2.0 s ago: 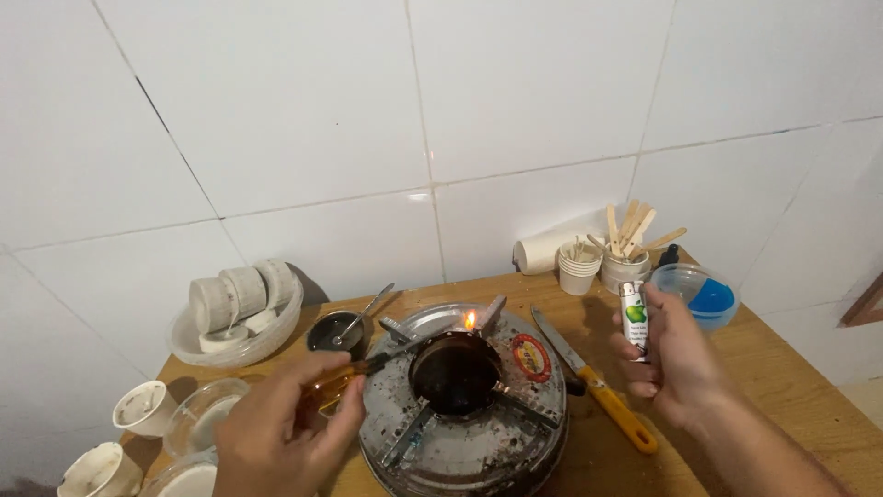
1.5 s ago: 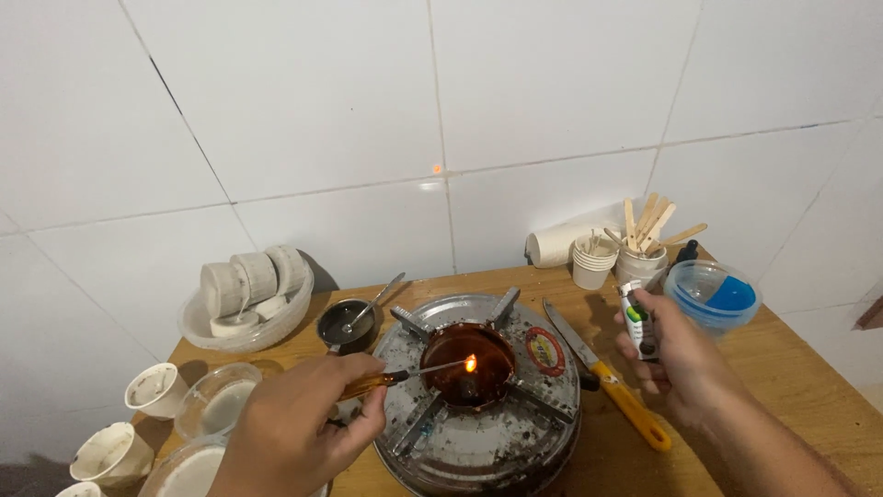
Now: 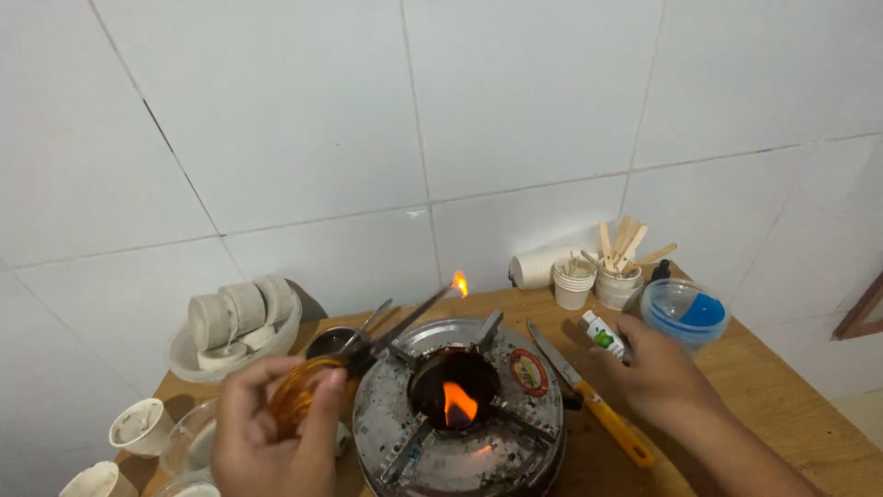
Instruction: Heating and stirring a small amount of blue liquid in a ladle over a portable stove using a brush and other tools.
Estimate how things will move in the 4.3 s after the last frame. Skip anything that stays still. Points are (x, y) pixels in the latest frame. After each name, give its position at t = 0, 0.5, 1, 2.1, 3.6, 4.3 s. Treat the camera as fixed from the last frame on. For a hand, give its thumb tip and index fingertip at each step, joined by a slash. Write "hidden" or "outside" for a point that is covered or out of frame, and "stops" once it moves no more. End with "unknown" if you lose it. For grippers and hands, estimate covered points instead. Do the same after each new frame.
orange-handled scissors: (353, 359) (334, 366) (352, 372) (333, 330) (366, 352) (561, 357)
white and green lighter: (606, 337) (604, 338) (604, 340) (609, 360) hidden hidden
left hand: (338, 373)/(299, 365) (316, 374)/(313, 417) (345, 396)/(339, 402) (321, 367)/(292, 405) (349, 385)/(336, 437) (549, 480)/(561, 446)
right hand: (596, 349)/(596, 341) (590, 349)/(595, 354) (594, 351)/(604, 358) (580, 360)/(609, 385) (584, 337)/(610, 357) (547, 378)/(507, 337)

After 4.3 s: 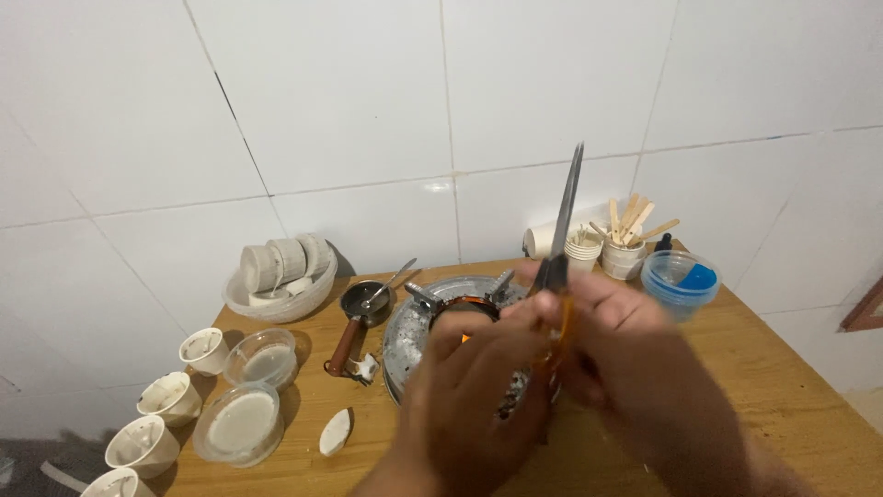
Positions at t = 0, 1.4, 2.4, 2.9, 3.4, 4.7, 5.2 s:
orange-handled scissors: (555, 276) (688, 307) (733, 357) (732, 357) (735, 360) (727, 381) (727, 396)
left hand: (539, 359)/(549, 329) (257, 496)/(246, 483) outside outside outside (370, 446)/(327, 415) (396, 471)/(355, 430)
right hand: (543, 293)/(515, 271) (700, 331)/(684, 307) (719, 370)/(721, 361) (718, 370)/(719, 365) (723, 378)/(722, 366) (744, 407)/(727, 384) (746, 409)/(738, 393)

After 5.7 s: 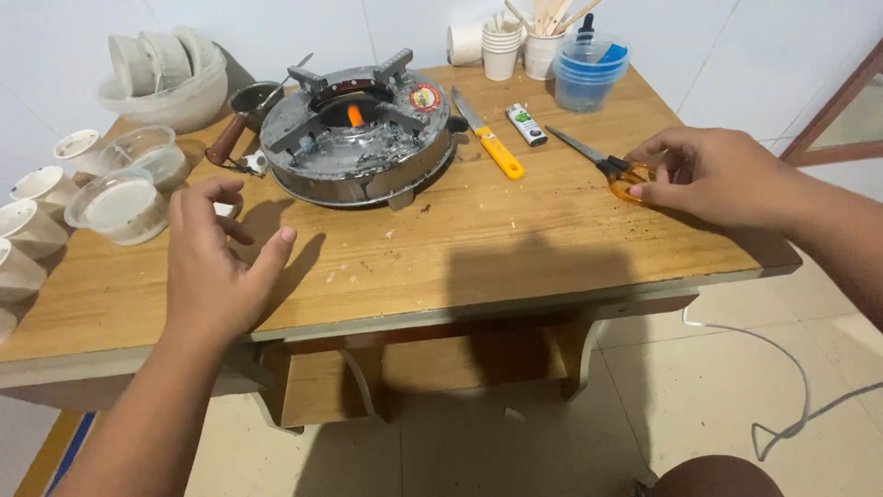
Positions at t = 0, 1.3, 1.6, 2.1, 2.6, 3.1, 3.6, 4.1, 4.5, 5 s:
orange-handled scissors: (613, 168) (613, 168) (613, 168) (613, 168) (638, 180) (643, 184) stops
left hand: (286, 233)/(241, 190) (335, 334)/(322, 287) (338, 332)/(318, 291) (298, 279)/(296, 282) (211, 233)/(214, 218) (220, 228)/(208, 214) (220, 229)/(211, 214) (222, 229)/(213, 215) (225, 255)/(208, 235) (243, 370)/(222, 325)
right hand: (633, 193)/(633, 165) (628, 314)/(613, 191) (640, 260)/(625, 189) (636, 257)/(622, 196) (633, 209)/(660, 187) (641, 204)/(650, 185) (642, 201)/(662, 190) (644, 207)/(661, 192) (644, 197)/(654, 193) (729, 159)/(766, 173)

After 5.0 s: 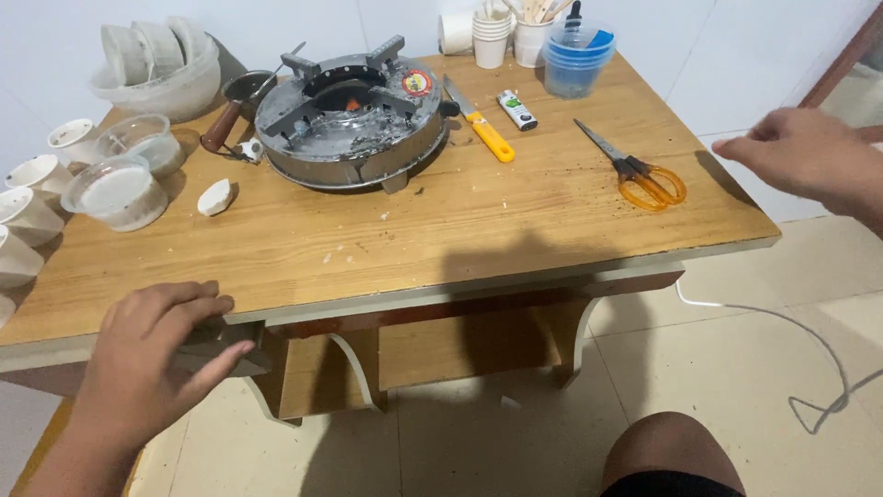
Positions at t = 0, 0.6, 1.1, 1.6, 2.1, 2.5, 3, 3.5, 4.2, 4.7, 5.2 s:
left hand: (246, 350)/(225, 305) (247, 335)/(232, 300) (251, 328)/(238, 293) (252, 327)/(234, 295) (302, 373)/(305, 357) (135, 362)/(134, 363) unknown
right hand: (717, 138)/(753, 152) (701, 169)/(719, 224) (759, 134)/(805, 179) (704, 135)/(750, 171) (701, 148)/(756, 174) (716, 154)/(735, 176) (695, 170)/(708, 204) (703, 155)/(747, 172) outside/(673, 22) outside (584, 3)/(618, 7)

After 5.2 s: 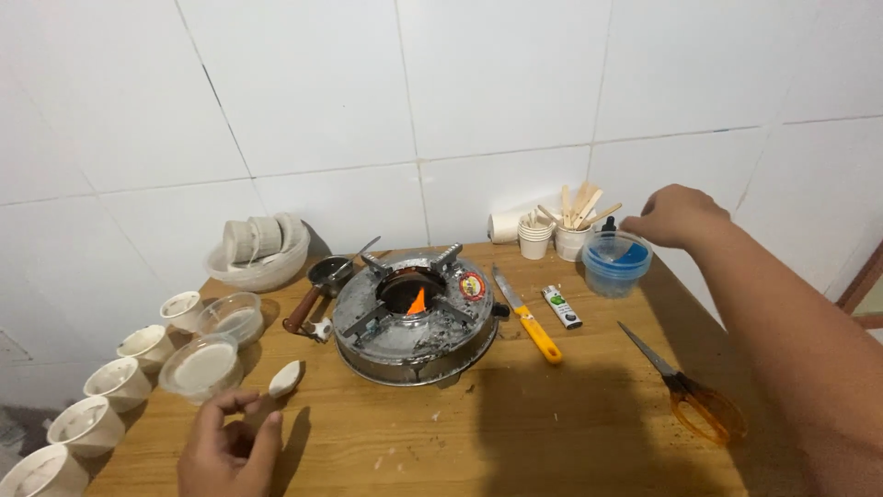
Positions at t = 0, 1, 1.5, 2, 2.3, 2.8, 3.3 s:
small dropper bottle with black cap: (608, 228) (626, 229) (605, 352) stops
stove lever with black knob: (501, 311) (501, 311) (501, 311) (501, 308) (510, 294) (499, 292) (499, 292)
left hand: (275, 410)/(258, 398) (271, 409)/(262, 405) (285, 398)/(282, 390) (345, 335)/(338, 330) (346, 328)/(343, 326) (315, 343)/(307, 332) (301, 440)/(298, 412)
right hand: (617, 223)/(647, 223) (641, 203)/(645, 208) (604, 308)/(611, 300) (514, 316)/(515, 313) (521, 301)/(518, 301) (543, 286)/(545, 286) (620, 345)/(635, 365)

